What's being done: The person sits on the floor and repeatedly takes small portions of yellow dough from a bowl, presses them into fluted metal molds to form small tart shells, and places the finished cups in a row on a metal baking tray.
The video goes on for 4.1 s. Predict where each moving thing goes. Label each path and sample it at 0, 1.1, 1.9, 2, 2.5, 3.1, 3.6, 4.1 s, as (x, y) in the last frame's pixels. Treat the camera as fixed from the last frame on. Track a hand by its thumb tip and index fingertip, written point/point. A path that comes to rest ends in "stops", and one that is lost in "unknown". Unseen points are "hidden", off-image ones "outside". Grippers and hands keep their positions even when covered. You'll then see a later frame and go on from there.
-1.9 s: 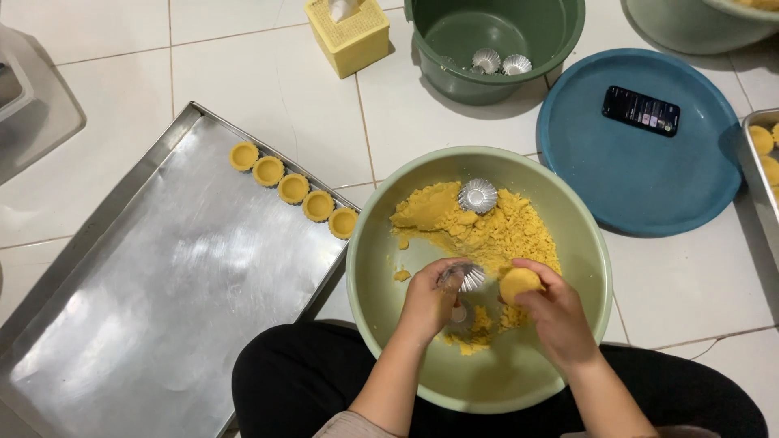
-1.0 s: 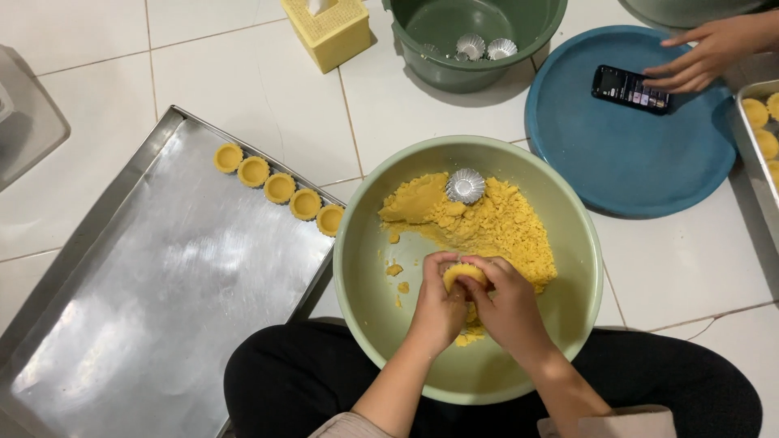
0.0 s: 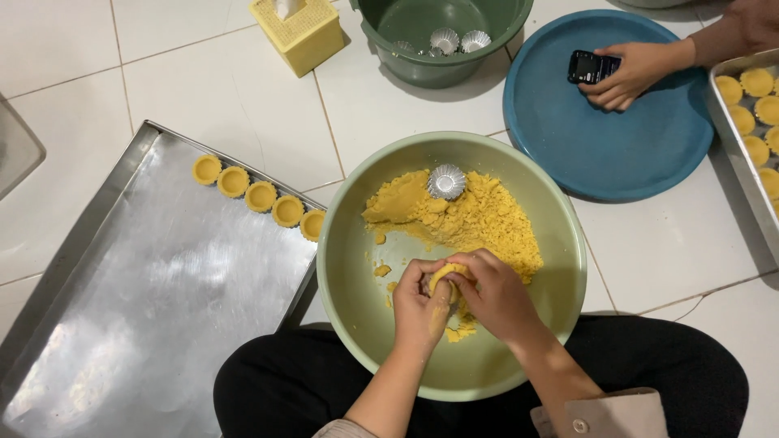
fluted metal tart mold: (449, 280) (455, 282) (450, 284) (452, 279) (455, 278) (412, 264) (432, 271) (449, 288)
small portion of yellow dough: (449, 276) (455, 278) (448, 280) (451, 275) (456, 274) (412, 264) (432, 271) (449, 286)
left hand: (443, 279)/(440, 269) (451, 285)/(450, 265) (452, 285)/(450, 264) (454, 284)/(448, 263) (451, 284)/(450, 263) (407, 257)/(404, 240) (427, 265)/(426, 249) (443, 290)/(452, 265)
right hand: (452, 271)/(449, 253) (462, 273)/(460, 258) (459, 274)/(459, 261) (461, 274)/(464, 260) (461, 273)/(462, 259) (445, 289)/(453, 292) (466, 258)/(456, 242) (448, 284)/(454, 270)

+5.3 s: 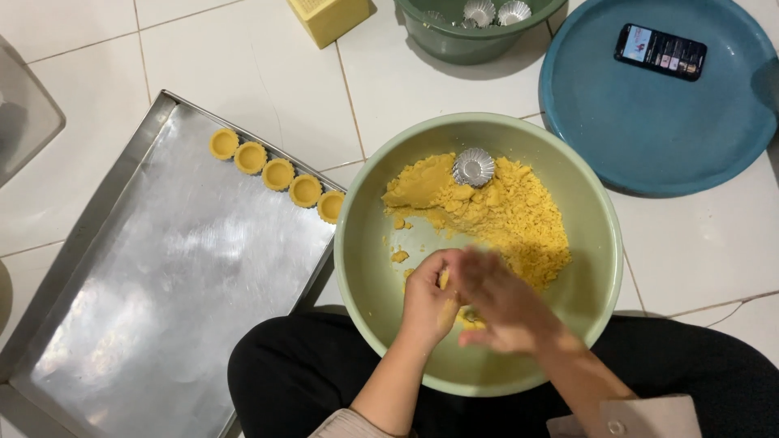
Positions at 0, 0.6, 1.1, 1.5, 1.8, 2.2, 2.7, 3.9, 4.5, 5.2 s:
fluted metal tart mold: (450, 279) (464, 272) (466, 279) (455, 279) (465, 273) (458, 278) (456, 276) (452, 268) (444, 270) (442, 270)
small portion of yellow dough: (447, 279) (466, 270) (467, 277) (453, 278) (466, 271) (458, 276) (455, 275) (452, 266) (444, 269) (442, 270)
left hand: (458, 278)/(470, 262) (462, 277)/(469, 262) (467, 274)/(475, 264) (467, 275)/(475, 258) (468, 276)/(473, 265) (469, 272)/(473, 255) (475, 273)/(469, 257) (460, 261)/(453, 254) (459, 264)/(448, 255) (453, 260)/(446, 252)
right hand: (455, 369)/(446, 280) (455, 369)/(450, 281) (456, 380)/(446, 302) (456, 379)/(445, 301) (458, 371)/(454, 280) (453, 353)/(455, 266) (467, 356)/(457, 269) (453, 367)/(449, 279) (448, 362)/(447, 279) (450, 359)/(449, 274)

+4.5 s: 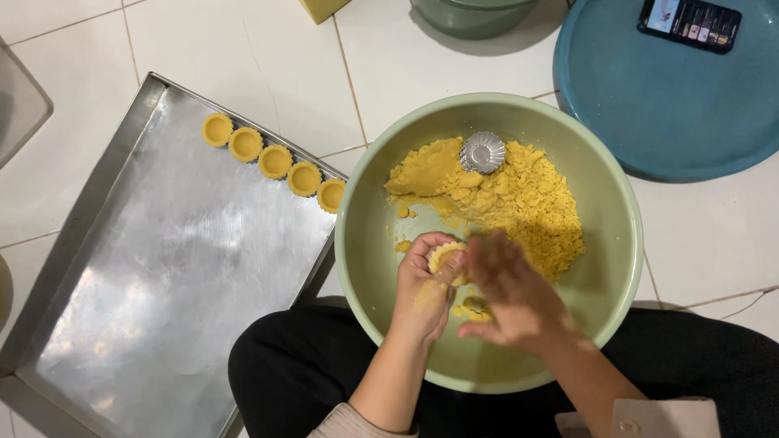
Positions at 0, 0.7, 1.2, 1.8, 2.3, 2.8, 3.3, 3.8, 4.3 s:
fluted metal tart mold: (450, 263) (449, 262) (449, 261) (485, 267) (488, 270) (483, 279) stops
small portion of yellow dough: (450, 262) (449, 262) (449, 261) (485, 265) (488, 267) (482, 277) (485, 274) (479, 272) (486, 273)
left hand: (467, 256)/(455, 247) (460, 252)/(453, 243) (456, 250)/(452, 241) (484, 270)/(479, 240) (479, 275)/(476, 235) (475, 283)/(485, 237) (471, 280)/(485, 234) (472, 279)/(481, 231) (479, 281)/(487, 241)
right hand: (454, 359)/(453, 272) (457, 355)/(456, 267) (459, 366)/(454, 274) (491, 262)/(489, 245) (486, 263)/(488, 250) (481, 273)/(485, 259) (476, 272)/(480, 261) (480, 268)/(483, 254) (484, 269)/(488, 256)

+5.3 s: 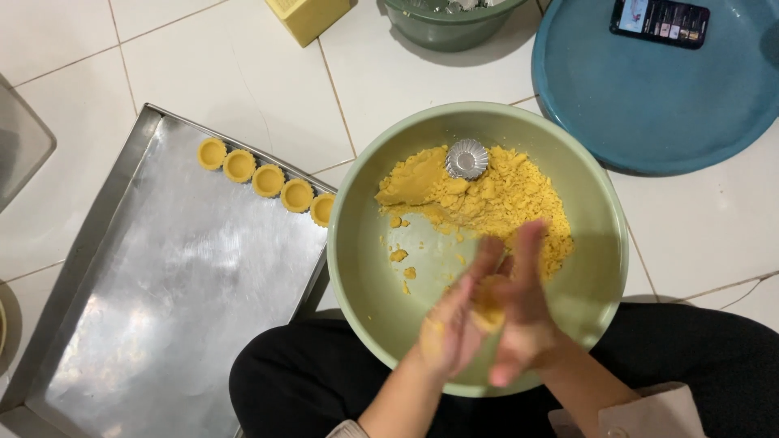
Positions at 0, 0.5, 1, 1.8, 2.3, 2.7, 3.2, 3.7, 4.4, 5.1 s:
fluted metal tart mold: (489, 303) (482, 307) (484, 302) (475, 315) (462, 296) (458, 298) (458, 297) (458, 295) (459, 302) (461, 301)
small portion of yellow dough: (489, 303) (483, 307) (484, 301) (475, 315) (462, 296) (458, 298) (458, 297) (457, 294) (459, 302) (461, 301)
left hand: (450, 264)/(466, 233) (471, 291)/(499, 251) (446, 266)/(483, 223) (451, 284)/(488, 251) (429, 269)/(470, 255) (421, 262)/(470, 273) (419, 261)/(473, 274) (409, 256)/(471, 278) (418, 252)/(479, 279) (421, 253)/(480, 280)
right hand: (535, 352)/(533, 236) (524, 323)/(483, 231) (556, 354)/(525, 221) (496, 339)/(467, 241) (500, 273)/(464, 251) (458, 278)/(456, 267) (465, 284)/(468, 263) (450, 299)/(486, 233) (456, 287)/(453, 275) (456, 285)/(451, 273)

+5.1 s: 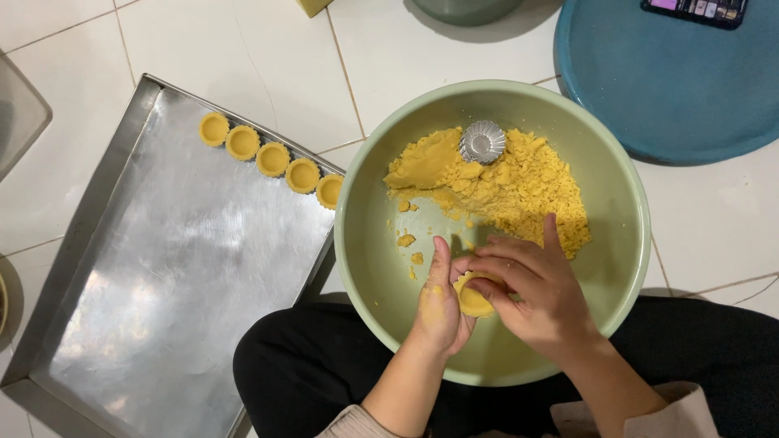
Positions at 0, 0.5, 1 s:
fluted metal tart mold: (477, 293) (471, 284) (497, 286)
small portion of yellow dough: (477, 293) (471, 284) (497, 286)
left hand: (434, 241)/(497, 271) (423, 240)/(493, 267) (464, 256)/(498, 238)
right hand: (473, 276)/(468, 264) (468, 289)/(511, 217) (529, 323)/(504, 235)

